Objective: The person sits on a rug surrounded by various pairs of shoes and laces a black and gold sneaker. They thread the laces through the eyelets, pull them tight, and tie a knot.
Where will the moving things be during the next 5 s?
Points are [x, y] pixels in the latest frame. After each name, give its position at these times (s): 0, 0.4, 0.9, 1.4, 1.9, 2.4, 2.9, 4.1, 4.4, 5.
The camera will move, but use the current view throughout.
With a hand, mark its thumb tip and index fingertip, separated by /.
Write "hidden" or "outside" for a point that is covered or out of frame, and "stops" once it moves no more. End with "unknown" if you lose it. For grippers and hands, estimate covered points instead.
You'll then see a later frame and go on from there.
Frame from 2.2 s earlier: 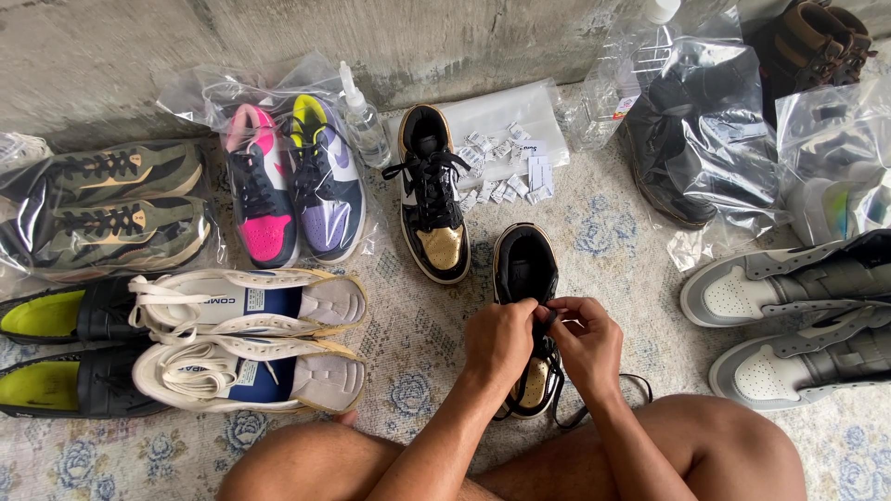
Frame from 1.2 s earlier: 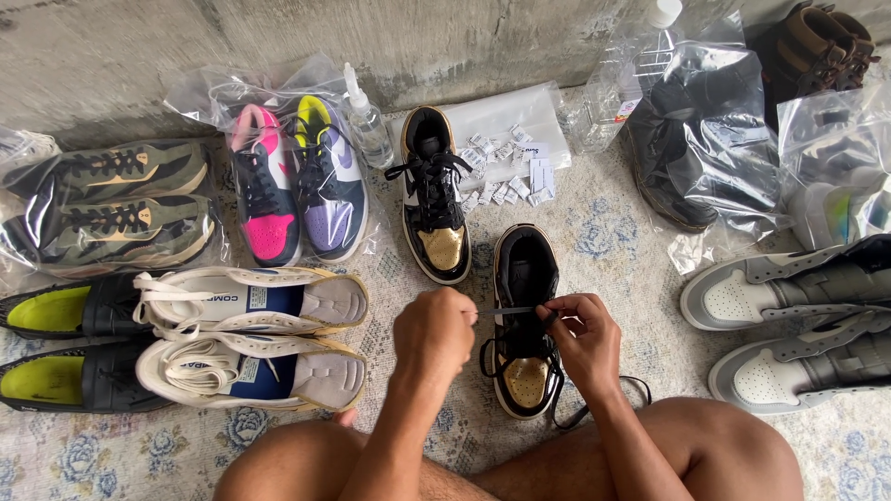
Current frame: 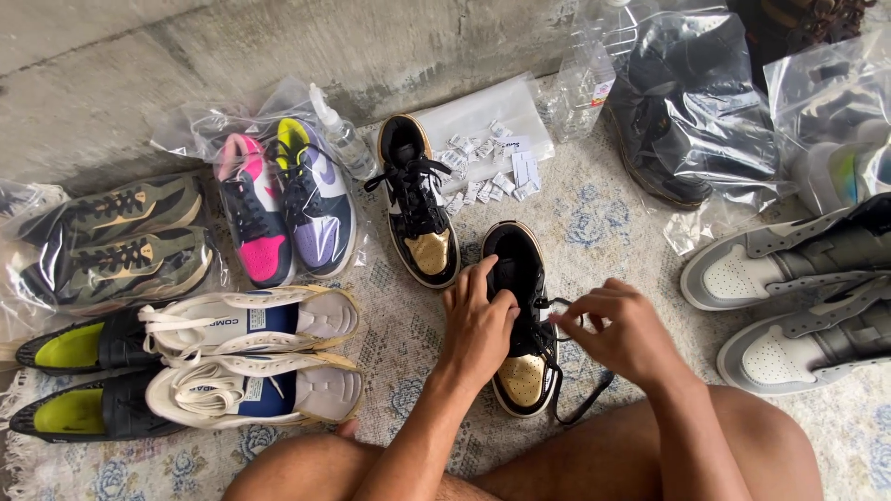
black shoelace: [540, 328] [527, 330] [525, 331] [536, 325] [529, 324] [540, 330] [537, 333] [508, 324] [510, 328] [526, 330]
left hand: [513, 308]/[511, 309] [515, 305]/[508, 305] [514, 305]/[507, 306] [496, 306]/[497, 307] [464, 307]/[472, 312] [521, 296]/[521, 293] [514, 309]/[512, 312] [419, 323]/[418, 328] [446, 303]/[452, 284] [510, 309]/[509, 309]
right hand: [564, 320]/[569, 322] [521, 329]/[528, 317] [532, 318]/[539, 319] [559, 301]/[572, 312] [559, 299]/[571, 308] [558, 300]/[568, 309] [537, 309]/[546, 322] [527, 314]/[544, 323] [532, 316]/[536, 320] [537, 314]/[539, 318]

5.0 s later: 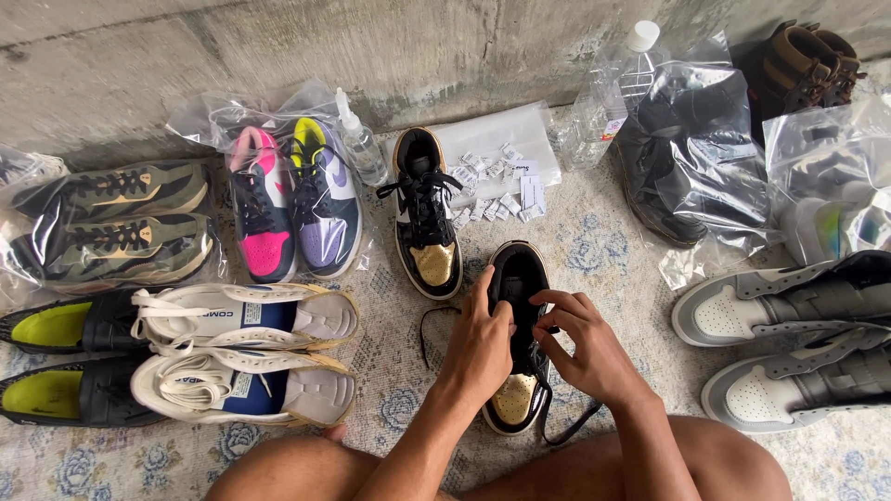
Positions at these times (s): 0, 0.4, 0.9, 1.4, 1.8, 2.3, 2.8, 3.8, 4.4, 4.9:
black shoelace: [523, 348] [511, 346] [509, 349] [505, 347] [518, 354] [522, 351] [519, 349] stops
left hand: [509, 326]/[507, 325] [476, 329]/[470, 332] [481, 323]/[479, 332] [452, 337]/[446, 339] [507, 323]/[512, 314] [509, 328]/[507, 325] [495, 331]/[494, 328] stops
right hand: [538, 334]/[538, 337] [534, 338]/[538, 340] [523, 347]/[531, 342] [528, 341]/[526, 341] [530, 344]/[528, 335] [538, 343]/[530, 324] [554, 349]/[526, 308] [525, 336]/[524, 330] [522, 333]/[523, 308] [530, 333]/[521, 298]

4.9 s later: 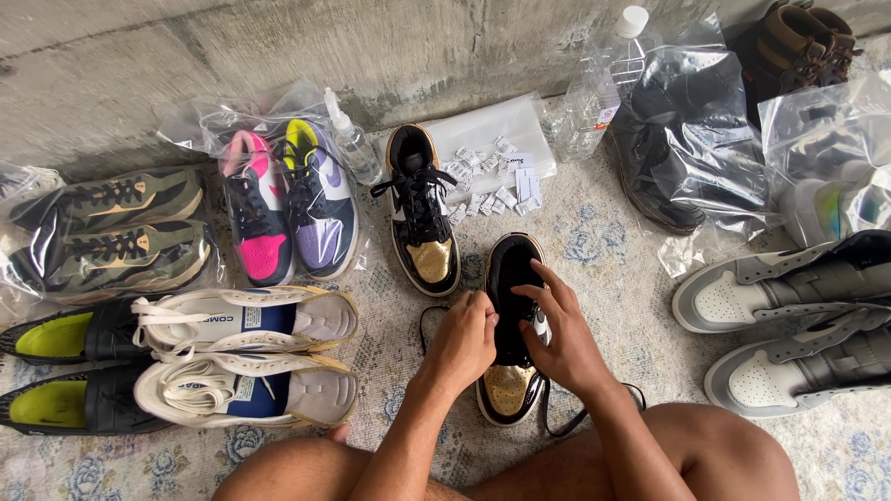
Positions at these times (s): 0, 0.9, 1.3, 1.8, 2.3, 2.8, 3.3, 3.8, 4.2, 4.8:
black shoelace: [510, 345] [521, 347] [521, 345] [516, 337] [530, 353] [549, 342] [549, 348] [534, 339] [514, 338] [491, 332]
left hand: [493, 320]/[488, 324] [504, 322]/[504, 319] [503, 322]/[499, 324] [529, 361]/[518, 347] [623, 483]/[611, 465] [528, 340]/[508, 343] [513, 338]/[516, 343] [465, 321]/[475, 344] [444, 327]/[449, 356] [405, 301]/[420, 332]
right hand: [525, 325]/[515, 290] [528, 311]/[526, 292] [528, 311]/[525, 292] [520, 339]/[522, 362] [537, 352]/[538, 375] [587, 362]/[579, 385] [622, 366]/[626, 385] [591, 386]/[595, 394] [553, 341]/[555, 291] [519, 368]/[522, 351]

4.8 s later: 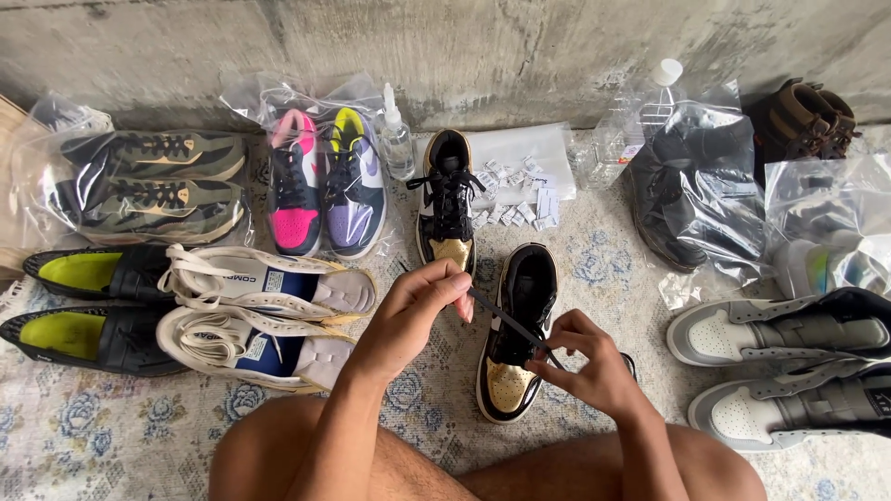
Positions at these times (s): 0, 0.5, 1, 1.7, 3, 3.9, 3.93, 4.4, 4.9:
black shoelace: [518, 328] [536, 333] [541, 337] [542, 339] [507, 328] [499, 327] [500, 326] [525, 344] [525, 347]
left hand: [460, 281]/[466, 311] [473, 286]/[469, 310] [481, 342]/[491, 319] [488, 304]/[501, 289] [451, 263]/[456, 236] [424, 243]/[418, 226] [423, 244]/[419, 226] [509, 306]/[522, 302] [521, 313]/[535, 306]
right hand: [531, 371]/[536, 356] [619, 379]/[615, 389] [659, 383]/[659, 398] [630, 388]/[627, 394] [558, 361]/[545, 372] [550, 373]/[548, 371] [548, 372]/[549, 370] [558, 372]/[566, 373] [529, 366]/[528, 367]

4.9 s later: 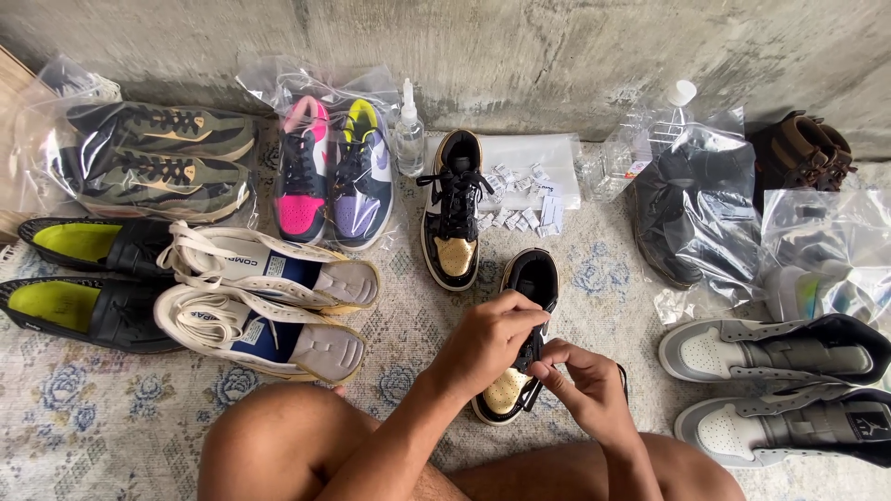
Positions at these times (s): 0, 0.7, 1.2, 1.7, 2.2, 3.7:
black shoelace: [533, 356] [541, 353] [528, 351] [538, 332] [514, 307] [533, 356]
left hand: [531, 322]/[545, 316] [512, 312]/[525, 308] [512, 330]/[520, 318] [535, 338]/[521, 334] [528, 345]/[524, 331] [522, 324]/[524, 315]
right hand: [535, 375]/[534, 376] [562, 359]/[554, 368] [529, 343]/[539, 348] [597, 325]/[593, 348] [472, 202]/[462, 195] [545, 343]/[543, 350]

